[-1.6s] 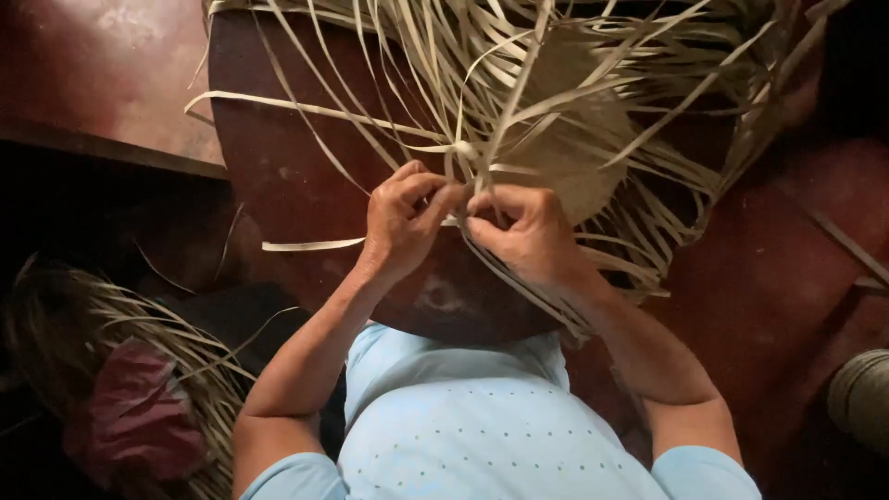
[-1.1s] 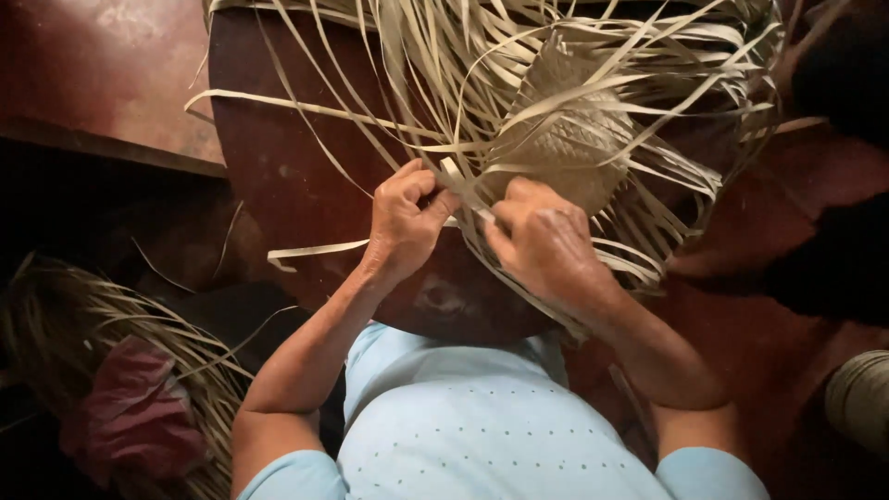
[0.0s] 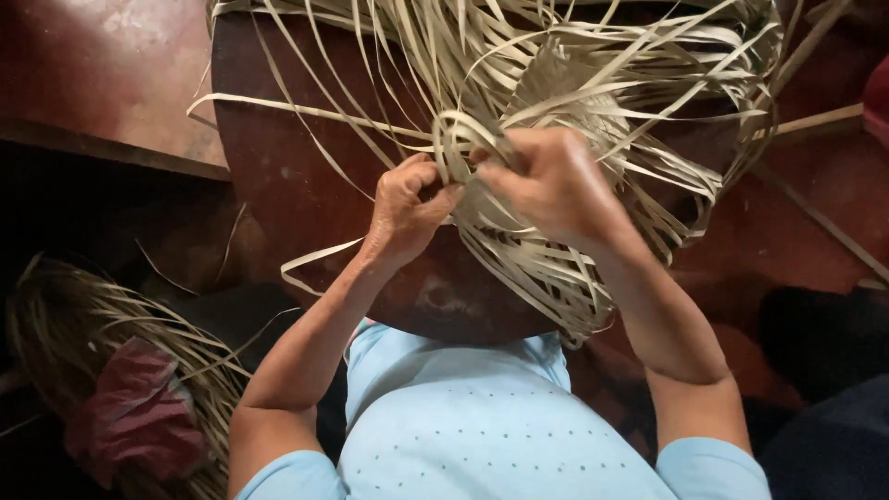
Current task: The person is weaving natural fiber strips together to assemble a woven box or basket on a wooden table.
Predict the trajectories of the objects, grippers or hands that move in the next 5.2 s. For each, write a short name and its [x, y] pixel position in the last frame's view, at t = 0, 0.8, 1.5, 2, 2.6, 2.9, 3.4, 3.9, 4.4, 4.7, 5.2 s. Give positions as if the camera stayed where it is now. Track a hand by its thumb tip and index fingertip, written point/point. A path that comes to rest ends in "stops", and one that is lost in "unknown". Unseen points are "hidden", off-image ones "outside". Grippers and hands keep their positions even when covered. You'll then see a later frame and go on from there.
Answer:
left hand: [466, 185]/[447, 198] [467, 176]/[459, 192] [476, 175]/[469, 183] [465, 182]/[460, 196] [468, 178]/[456, 188] [460, 168]/[449, 194] [465, 177]/[444, 199] [484, 172]/[479, 183] [447, 105]/[451, 129] outside [494, 168]/[478, 159]
right hand: [480, 181]/[493, 189] [479, 227]/[493, 220] [486, 210]/[484, 201] [515, 190]/[480, 151] [512, 182]/[515, 168] [505, 217]/[524, 212] [491, 222]/[523, 229] [457, 297]/[453, 245] [498, 247]/[492, 237] [494, 246]/[496, 247] [482, 250]/[500, 250]

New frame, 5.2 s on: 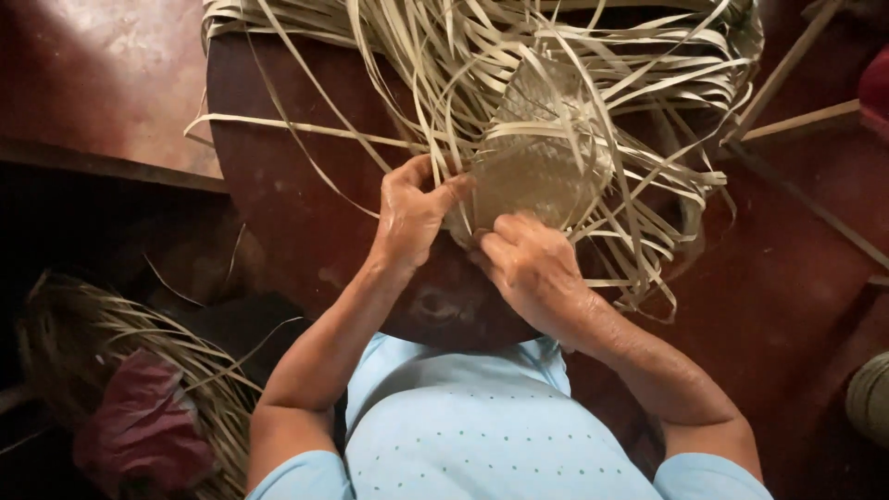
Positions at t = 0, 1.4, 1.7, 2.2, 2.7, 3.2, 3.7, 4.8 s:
left hand: [480, 174]/[465, 166] [438, 192]/[438, 177] [470, 224]/[474, 198] [139, 140]/outside [440, 182]/[419, 171] [437, 180]/[428, 182] [429, 180]/[433, 181] [446, 176]/[450, 184]
right hand: [471, 255]/[490, 254] [463, 197]/[457, 190] [473, 191]/[460, 186] [464, 193]/[448, 190] [466, 195]/[471, 163] [479, 236]/[479, 226] [434, 163]/[426, 159] [467, 196]/[458, 187]

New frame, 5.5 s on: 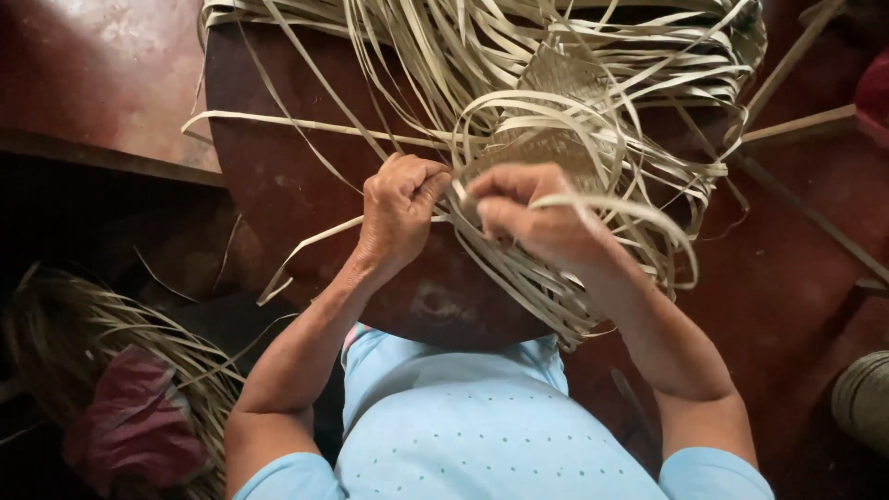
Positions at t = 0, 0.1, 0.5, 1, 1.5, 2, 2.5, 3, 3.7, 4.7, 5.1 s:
left hand: [449, 176]/[452, 182] [453, 181]/[455, 187] [451, 184]/[451, 197] [449, 177]/[448, 190] [450, 172]/[445, 196] [464, 172]/[442, 203] [470, 180]/[448, 207] [469, 185]/[453, 206] [464, 179]/[453, 204] [464, 180]/[448, 193] [478, 168]/[463, 190]
right hand: [479, 210]/[462, 203] [483, 186]/[462, 176] [488, 184]/[473, 162] [466, 194]/[469, 186] [462, 194]/[466, 188] [482, 208]/[493, 213] [478, 202]/[478, 201] [471, 215]/[475, 209] [483, 212]/[476, 202] [470, 147]/[466, 133] [489, 214]/[509, 215]

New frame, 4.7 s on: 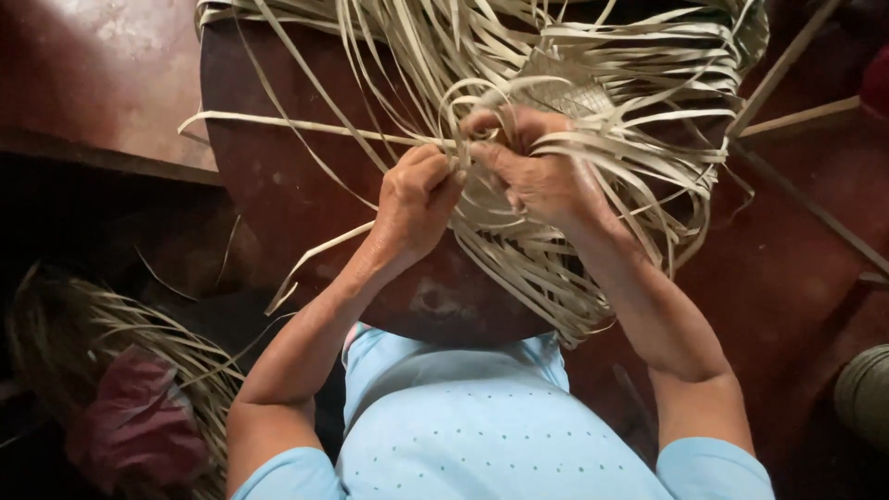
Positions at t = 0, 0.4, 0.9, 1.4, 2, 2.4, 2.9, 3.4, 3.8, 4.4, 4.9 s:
left hand: [461, 176]/[446, 189] [475, 163]/[461, 186] [481, 171]/[459, 197] [473, 170]/[459, 191] [478, 166]/[454, 191] [485, 160]/[470, 178] [487, 162]/[469, 188] [460, 130]/[465, 136] [350, 21]/outside [455, 241]/[440, 229] [457, 204]/[452, 202]
right hand: [467, 142]/[463, 128] [486, 211]/[507, 211] [485, 189]/[487, 201] [504, 180]/[484, 163] [519, 180]/[524, 196] [542, 254]/[616, 208] [478, 314]/[482, 337] [493, 241]/[490, 230] [493, 236]/[490, 230] [477, 235]/[461, 209] [473, 233]/[465, 231]

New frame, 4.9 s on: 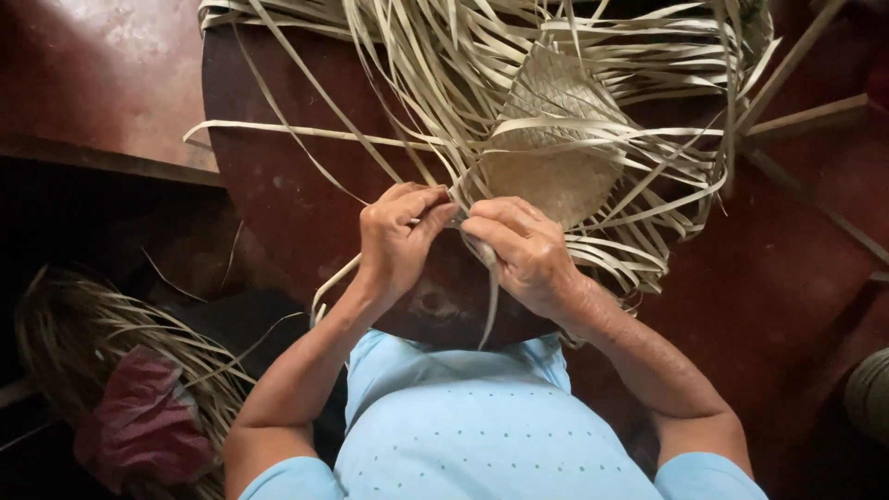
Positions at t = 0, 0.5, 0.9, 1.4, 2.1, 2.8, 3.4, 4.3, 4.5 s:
left hand: [454, 204]/[449, 202] [454, 198]/[449, 207] [457, 178]/[444, 165] [484, 156]/[468, 157] [439, 167]/[437, 158] [437, 172]/[425, 179] [440, 185]/[442, 186] stops

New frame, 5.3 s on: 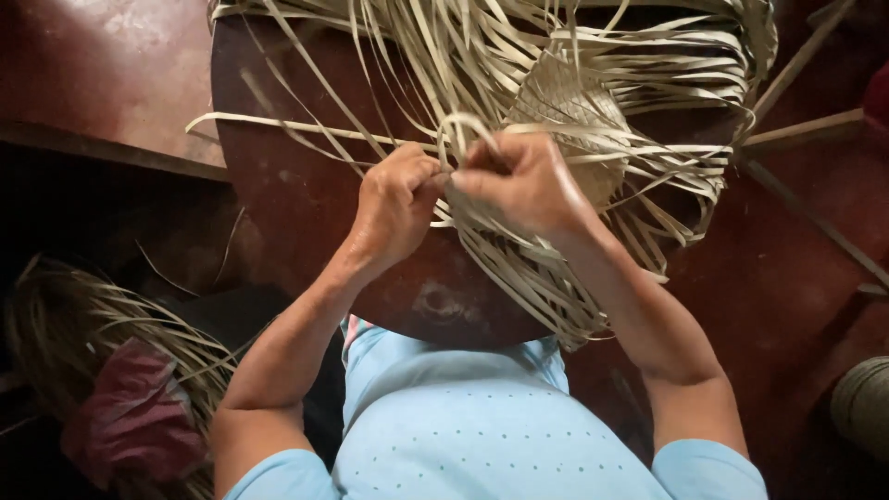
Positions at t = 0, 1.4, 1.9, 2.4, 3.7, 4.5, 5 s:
left hand: [447, 174]/[446, 188] [455, 173]/[451, 188] [465, 171]/[447, 185] [458, 168]/[437, 191] [465, 161]/[434, 190] [469, 173]/[460, 184] [481, 165]/[474, 170]
right hand: [454, 183]/[457, 170] [487, 197]/[476, 183] [488, 178]/[480, 153] [465, 207]/[470, 199] [488, 194]/[483, 189] [480, 164]/[485, 166] [497, 209]/[527, 196]

